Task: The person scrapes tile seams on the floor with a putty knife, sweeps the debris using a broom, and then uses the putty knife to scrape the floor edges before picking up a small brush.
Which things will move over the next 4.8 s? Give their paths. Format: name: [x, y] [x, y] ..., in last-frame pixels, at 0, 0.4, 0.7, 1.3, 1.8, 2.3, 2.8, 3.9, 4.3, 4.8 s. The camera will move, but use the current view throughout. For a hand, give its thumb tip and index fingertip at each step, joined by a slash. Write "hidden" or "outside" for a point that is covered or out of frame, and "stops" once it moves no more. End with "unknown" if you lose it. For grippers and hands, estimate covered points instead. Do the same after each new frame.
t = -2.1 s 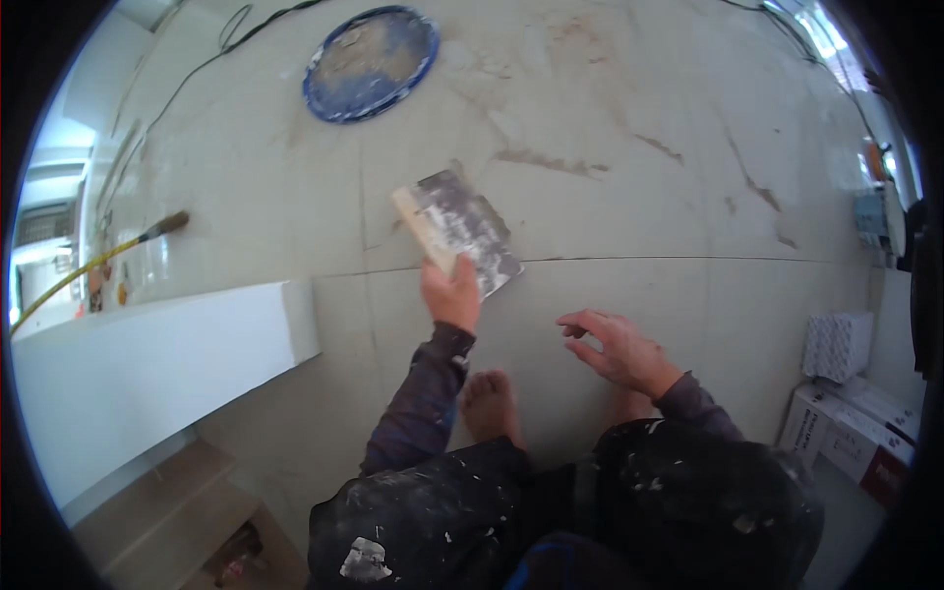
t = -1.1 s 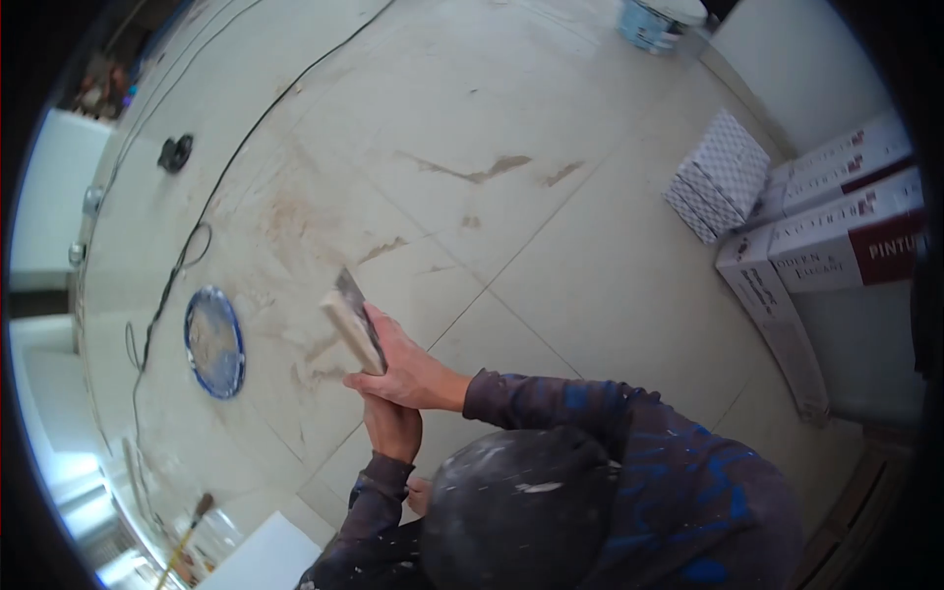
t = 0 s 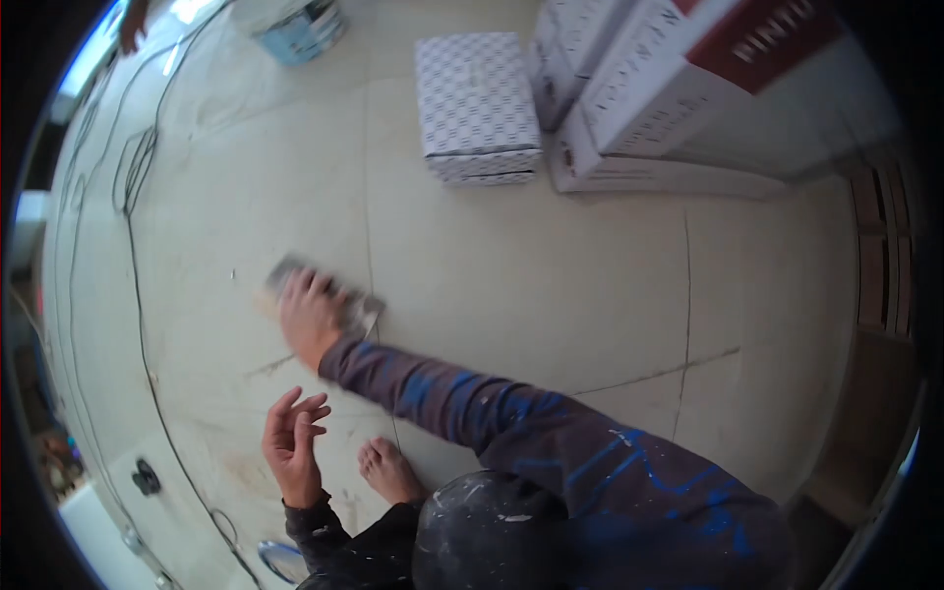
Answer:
wide putty knife with wooden grip: [325, 299] [653, 301] [727, 300] [707, 347] [653, 349] [667, 380] [682, 394] [700, 488] [678, 485] [620, 351]
left hand: [303, 416]/[295, 392] [287, 394]/[283, 365] [261, 427]/[253, 378] outside [525, 553]/[562, 499] [545, 565]/[587, 529] [482, 578]/[507, 517] outside/[442, 554] [577, 574]/[616, 522] [576, 576]/[608, 521]
right hand: [305, 294]/[309, 270] [656, 334]/[658, 300] [719, 320]/[727, 299] [698, 370]/[704, 345] [647, 374]/[651, 364] [658, 420]/[666, 388] [660, 394]/[671, 377] [684, 497]/[699, 491] [660, 494]/[678, 491] [598, 386]/[621, 354]

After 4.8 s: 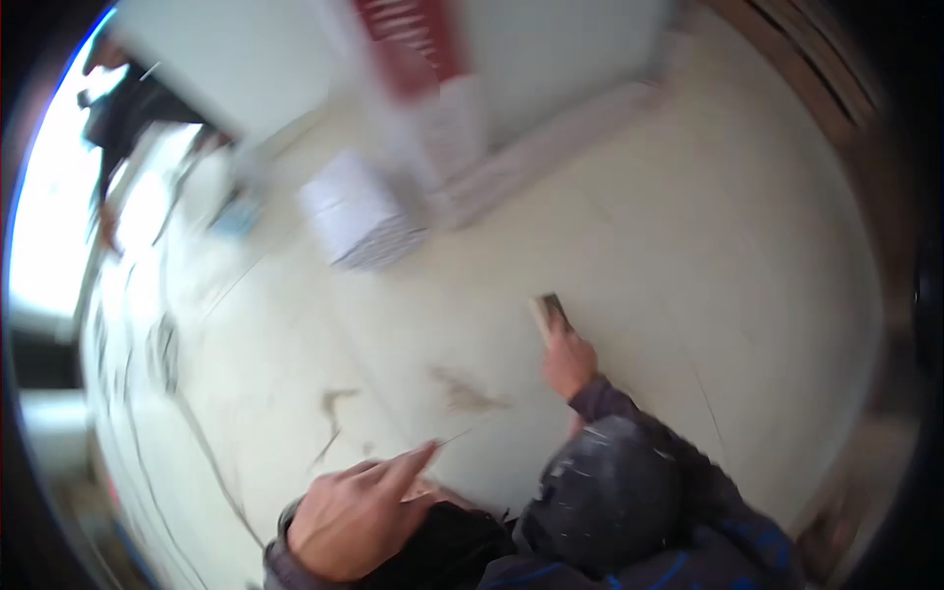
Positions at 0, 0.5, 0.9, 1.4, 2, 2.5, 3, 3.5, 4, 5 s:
wide putty knife with wooden grip: [550, 319] [314, 393] [339, 377] [289, 443] [246, 450] [280, 379] [265, 462] [308, 351] [260, 250] [260, 203]
left hand: [445, 498]/[447, 441] [310, 487]/[304, 452] [306, 529]/[291, 505] [287, 542]/[270, 523] [253, 540]/[244, 527] [250, 529]/[240, 517] [243, 526]/[241, 516] [280, 517]/[276, 506] [344, 552]/[331, 540] unknown
right hand: [548, 357]/[553, 320] [358, 419]/[346, 383] [414, 383]/[407, 351] [340, 451]/[345, 422] [298, 449]/[291, 420] [329, 381]/[322, 350] [330, 451]/[328, 438] [373, 305]/[375, 285] [376, 260]/[363, 218] unknown

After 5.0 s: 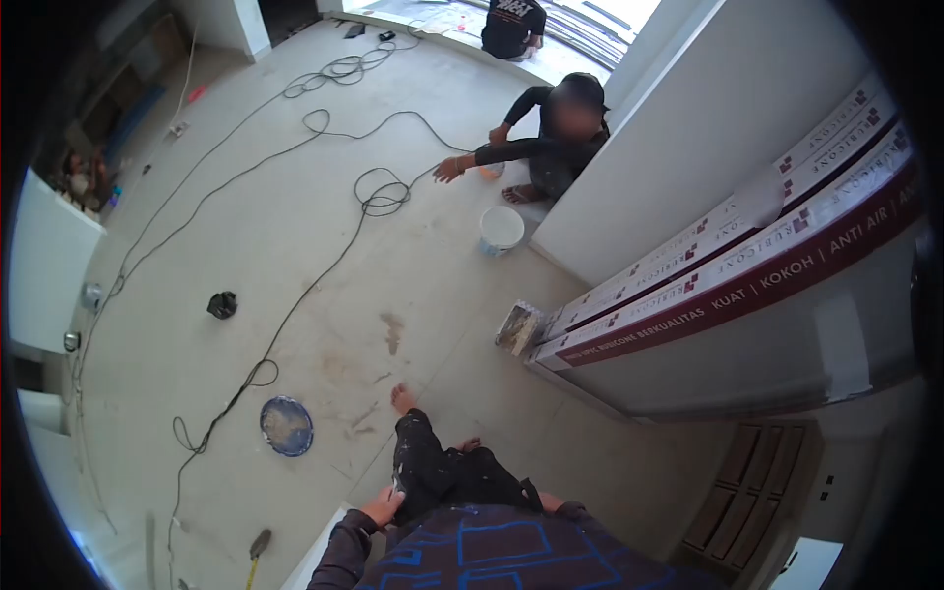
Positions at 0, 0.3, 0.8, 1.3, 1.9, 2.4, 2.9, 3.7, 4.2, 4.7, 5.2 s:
left hand: [405, 498]/[396, 484] [365, 489]/[360, 480] [355, 470]/[352, 466] [369, 444]/[381, 452] [326, 412]/[340, 408] [259, 436]/[279, 435] [200, 267]/[221, 277] [94, 312]/[106, 312] [78, 391]/[88, 387] [81, 437]/[87, 434] [100, 498]/[105, 492]
right hand: [521, 493]/[520, 491] [521, 485]/[518, 479] [523, 447]/[525, 437] [539, 388]/[537, 372] [360, 429]/[361, 415] [264, 436]/[265, 424] [202, 268]/[187, 257] [103, 314]/[99, 318] [87, 388]/[91, 407] [86, 431]/[98, 449] [99, 493]/[117, 509]

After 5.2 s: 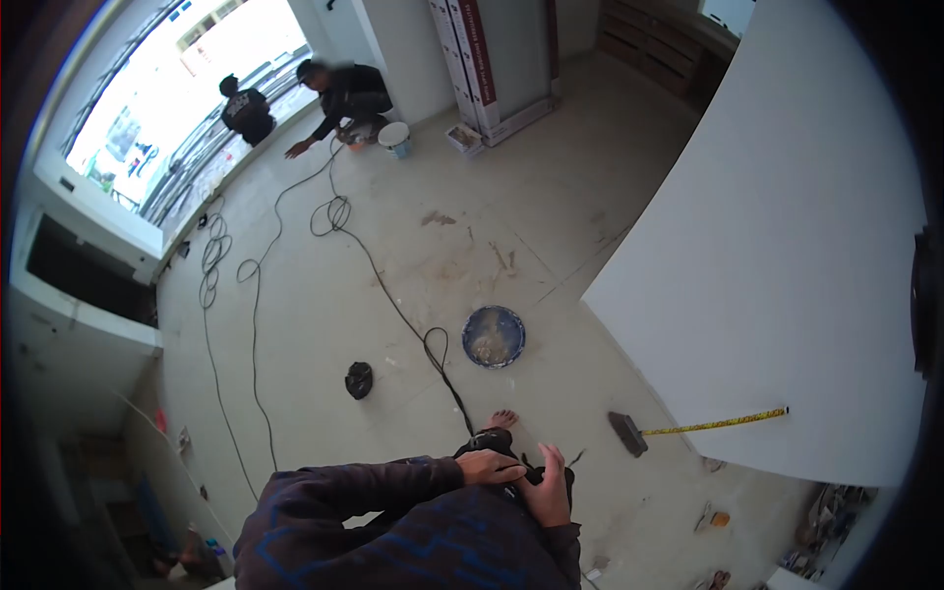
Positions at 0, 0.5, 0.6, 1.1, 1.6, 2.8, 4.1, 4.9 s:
broom with yellow patterned handle: [708, 425] [708, 425] [708, 425] [710, 422] [680, 439] [341, 343] [339, 424] [384, 434]
left hand: [523, 470]/[515, 475] [553, 514]/[545, 519] [552, 531]/[546, 537] [550, 568]/[544, 575] [469, 573]/[458, 556] [86, 395]/[84, 372] [100, 252]/[89, 269] [133, 274]/[98, 332]
right hand: [512, 473]/[545, 443] [680, 464]/[689, 457] [706, 455]/[716, 458] [727, 411]/[733, 417] [677, 419]/[678, 420] [296, 332]/[304, 340] [285, 387]/[289, 398] [353, 416]/[359, 422]

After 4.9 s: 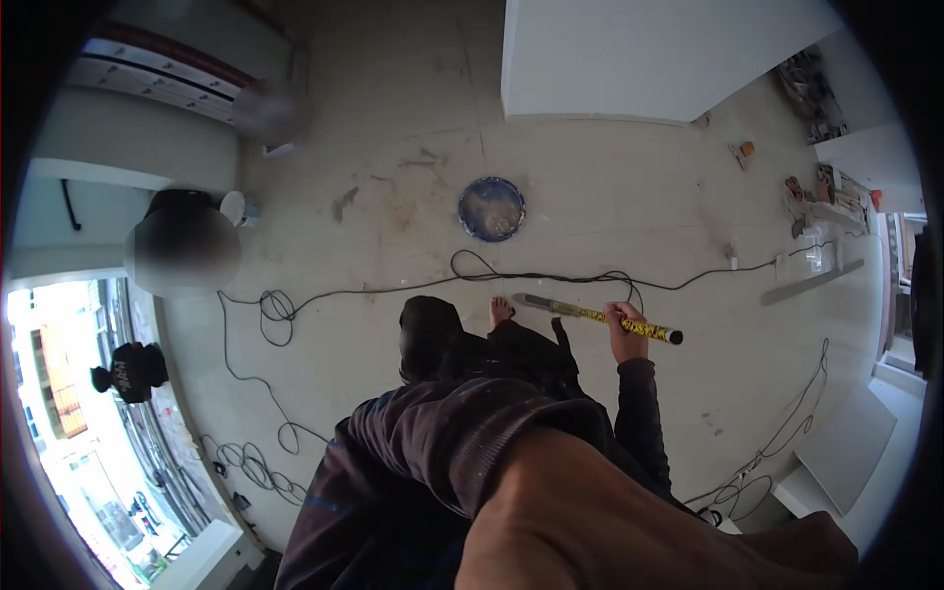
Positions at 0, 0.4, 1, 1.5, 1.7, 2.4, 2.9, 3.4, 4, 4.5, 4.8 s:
broom with yellow patterned handle: [594, 316] [595, 247] [452, 55] [386, 13] outside outside outside outside outside outside outside
left hand: [740, 493]/[823, 561] [568, 156]/[681, 200] [309, 193]/[302, 194] [319, 101]/[325, 108] [305, 99]/[309, 106] outside outside outside outside outside outside
right hand: [608, 307]/[608, 310] [596, 253]/[598, 252] [465, 41]/[465, 48] [394, 12]/[394, 14] outside outside outside outside outside outside outside

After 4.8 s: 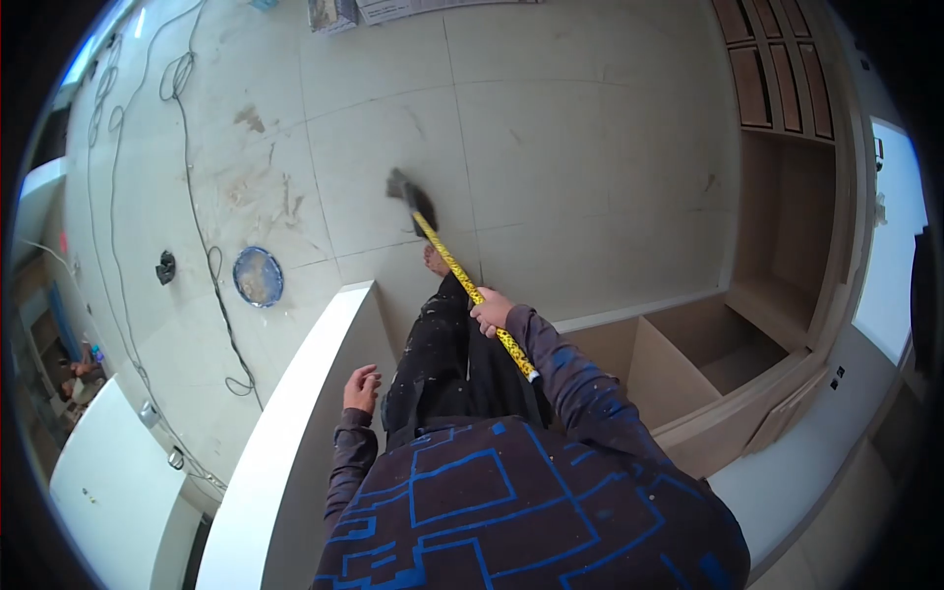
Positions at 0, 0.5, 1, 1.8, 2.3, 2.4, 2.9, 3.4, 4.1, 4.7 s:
broom with yellow patterned handle: [462, 277] [561, 283] [442, 265] [617, 191] [402, 148] [425, 142] [491, 139] [433, 117] [740, 250] [748, 223]
left hand: [373, 374]/[375, 365] [355, 376]/[357, 367] [368, 375]/[369, 367] [486, 374]/[481, 367] [403, 335]/[405, 329] [375, 325]/[379, 318] [351, 326]/[355, 321] [340, 296]/[344, 290] [610, 279]/[594, 270] [688, 234]/[671, 229]
right hand: [472, 316]/[470, 303] [547, 327]/[550, 307] [457, 300]/[453, 289] [612, 225]/[621, 236] [441, 175]/[435, 170] [478, 184]/[467, 168] [467, 185]/[472, 187] [454, 159]/[457, 158] [727, 263]/[726, 264] [757, 263]/[750, 247]

